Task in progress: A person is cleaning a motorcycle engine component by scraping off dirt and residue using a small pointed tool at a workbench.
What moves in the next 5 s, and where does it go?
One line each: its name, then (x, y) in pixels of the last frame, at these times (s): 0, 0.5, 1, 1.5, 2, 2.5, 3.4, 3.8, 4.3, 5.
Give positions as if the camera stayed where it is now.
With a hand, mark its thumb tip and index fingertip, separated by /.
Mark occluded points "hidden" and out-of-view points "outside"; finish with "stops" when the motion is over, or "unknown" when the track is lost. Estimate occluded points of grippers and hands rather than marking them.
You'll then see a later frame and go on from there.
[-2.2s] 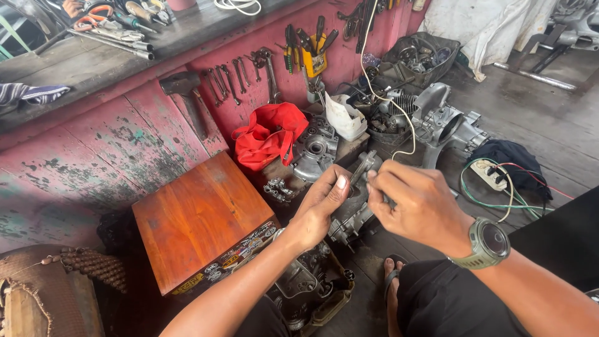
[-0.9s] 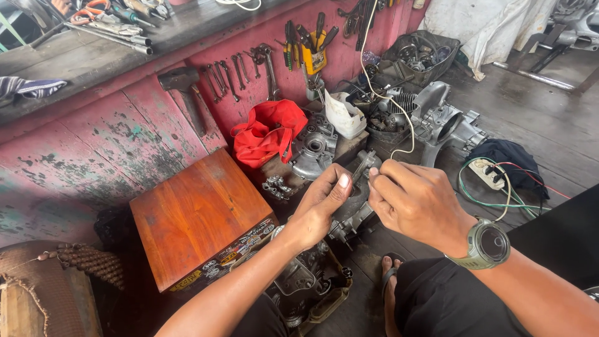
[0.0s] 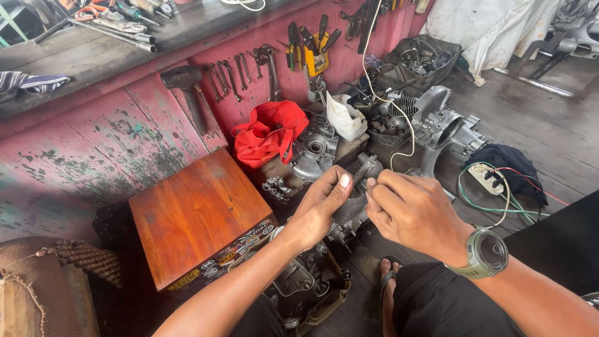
small blue-handled brush tool: hidden hidden hidden hidden hidden (366, 180) (441, 186) (444, 187) (448, 190) (449, 192)
left hand: (346, 172)/(351, 192) (345, 171)/(351, 190) (347, 174)/(351, 191) (336, 169)/(343, 185) (333, 168)/(344, 181) (338, 156)/(351, 176) (342, 167)/(343, 184) (344, 170)/(344, 186) (349, 172)/(346, 187) (347, 174)/(345, 189)
right hand: (374, 190)/(382, 207) (373, 188)/(382, 207) (375, 185)/(384, 205) (378, 194)/(387, 211) (371, 197)/(380, 209) (375, 183)/(372, 183) (359, 203)/(379, 212) (364, 200)/(381, 206) stops

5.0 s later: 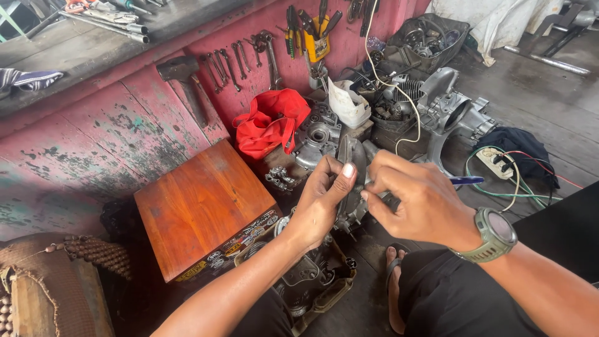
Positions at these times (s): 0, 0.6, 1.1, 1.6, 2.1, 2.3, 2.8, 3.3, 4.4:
small blue-handled brush tool: (455, 181) (456, 184) (426, 156) (419, 138) (397, 142) (393, 145) (401, 143) (406, 138) (445, 120)
left hand: (347, 164)/(345, 180) (347, 164)/(345, 180) (332, 158)/(339, 172) (306, 148)/(336, 162) (299, 147)/(337, 163) (297, 147)/(335, 163) (295, 145)/(332, 163) (302, 143)/(335, 162) (347, 183)/(326, 166)
right hand: (367, 193)/(382, 197) (364, 197)/(378, 199) (403, 153)/(416, 156) (415, 139)/(422, 138) (397, 151)/(395, 140) (394, 158)/(388, 143) (397, 160)/(387, 139) (398, 159)/(389, 136) (432, 138)/(422, 117)

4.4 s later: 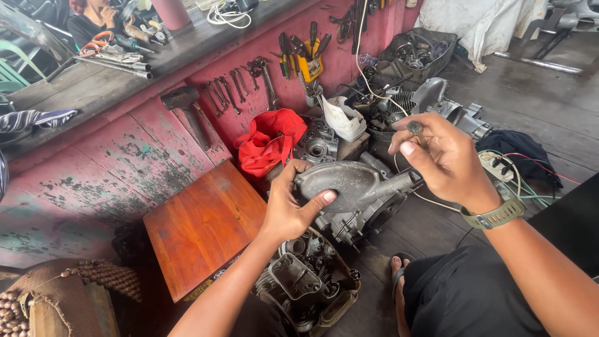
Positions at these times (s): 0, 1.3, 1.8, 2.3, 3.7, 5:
grey metal engine cover: (344, 187) (351, 199) (334, 208) (329, 205) (321, 206) (319, 208)
small blue-handled brush tool: (416, 129) (395, 147) (379, 148) (373, 136) (351, 162) (369, 138)
left hand: (333, 193)/(314, 178) (334, 188)/(329, 203) (318, 194)/(309, 214) (329, 212)/(327, 188) (319, 200)/(304, 213) (327, 203)/(312, 214)
right hand: (406, 146)/(396, 128) (380, 161)/(380, 136) (363, 160)/(365, 137) (359, 156)/(364, 119) (361, 155)/(351, 156) (348, 160)/(346, 163)

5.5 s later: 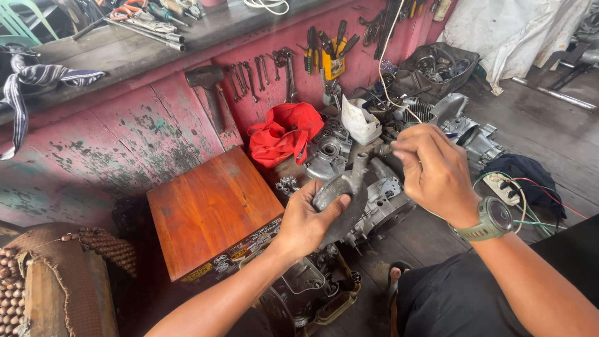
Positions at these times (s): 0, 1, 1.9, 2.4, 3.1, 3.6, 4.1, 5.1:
small blue-handled brush tool: (389, 148) (370, 172) (402, 148) (409, 149) (410, 145) (383, 162) (398, 144) (409, 136)
left hand: (356, 194)/(339, 206) (361, 197)/(351, 177) (356, 199)/(344, 188) (354, 193)/(343, 183) (356, 196)/(344, 185) (358, 193)/(351, 177) stops
right hand: (393, 152)/(395, 153) (372, 174)/(353, 177) (388, 167)/(377, 182) (394, 165)/(382, 178) (392, 170)/(384, 181) (403, 160)/(392, 170) (391, 167)/(376, 181) (396, 157)/(387, 170)

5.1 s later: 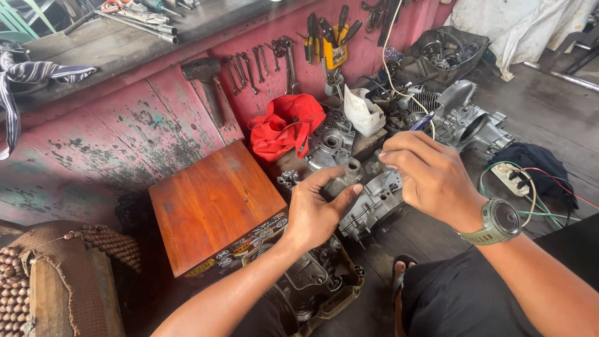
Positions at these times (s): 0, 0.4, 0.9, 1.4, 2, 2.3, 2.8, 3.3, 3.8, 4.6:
grey metal engine cover: (343, 191) (341, 191) (349, 205) (347, 226) (346, 230) (346, 231) (350, 224) (360, 214) (364, 225) (367, 231)
small blue-handled brush tool: (412, 130) (405, 138) (374, 165) (409, 135) (396, 138) (394, 141) (425, 127) (386, 169) (383, 172) (411, 137)
left hand: (360, 187)/(352, 172) (359, 186)/(351, 173) (360, 189)/(350, 177) (366, 195)/(355, 186) (365, 202)/(355, 192) (364, 200)/(355, 190) (369, 203)/(360, 188) (371, 195)/(366, 184) (368, 201)/(355, 191) (371, 203)/(356, 195)
right hand: (398, 153)/(388, 167) (389, 164)/(377, 177) (383, 160)/(377, 162) (391, 156)/(382, 166) (401, 162)/(380, 178) (394, 168)/(374, 185) (405, 150)/(396, 162) (392, 163)/(392, 166) (389, 165)/(389, 171) (400, 162)/(379, 181)

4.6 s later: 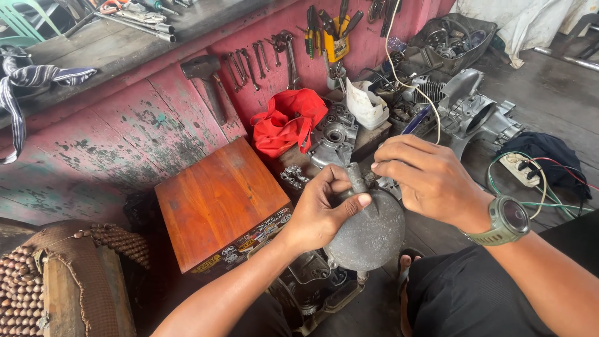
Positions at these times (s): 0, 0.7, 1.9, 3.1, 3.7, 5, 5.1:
grey metal engine cover: (367, 227) (366, 221) (359, 211) (357, 211) (358, 212) stops
small blue-handled brush tool: (409, 130) (409, 133) (405, 136) (412, 137) (414, 135) (416, 133) (438, 125)
left hand: (370, 198)/(355, 190) (356, 189)/(351, 184) (358, 183)/(352, 169) (348, 177)/(343, 169) (349, 177)/(345, 169) (359, 186)/(359, 173) (361, 187)/(361, 174)
right hand: (399, 156)/(377, 176) (392, 158)/(382, 181) (386, 159)/(382, 178) (383, 160)/(379, 177) (386, 161)/(380, 178) (385, 157)/(384, 176) (403, 142)/(396, 160)

